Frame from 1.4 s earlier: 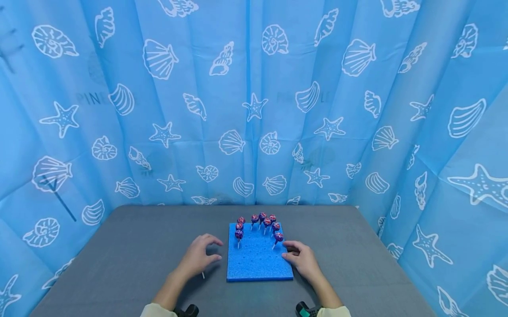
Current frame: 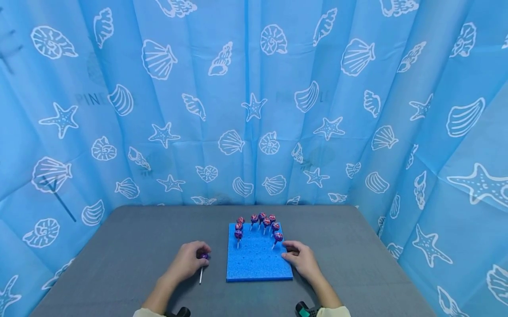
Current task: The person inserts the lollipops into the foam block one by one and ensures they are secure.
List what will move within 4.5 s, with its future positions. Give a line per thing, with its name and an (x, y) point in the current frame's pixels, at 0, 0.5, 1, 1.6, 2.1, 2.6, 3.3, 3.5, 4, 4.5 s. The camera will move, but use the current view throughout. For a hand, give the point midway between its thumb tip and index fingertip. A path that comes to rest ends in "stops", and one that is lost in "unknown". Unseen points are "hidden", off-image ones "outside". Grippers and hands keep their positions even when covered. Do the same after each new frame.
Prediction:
purple wrapped lollipop: (204, 260) (212, 252) (224, 248) (232, 246) (236, 245) (240, 247) (240, 241) (240, 241) (242, 234) (236, 232)
left hand: (214, 258) (221, 247) (230, 245) (239, 244) (245, 245) (251, 247) stops

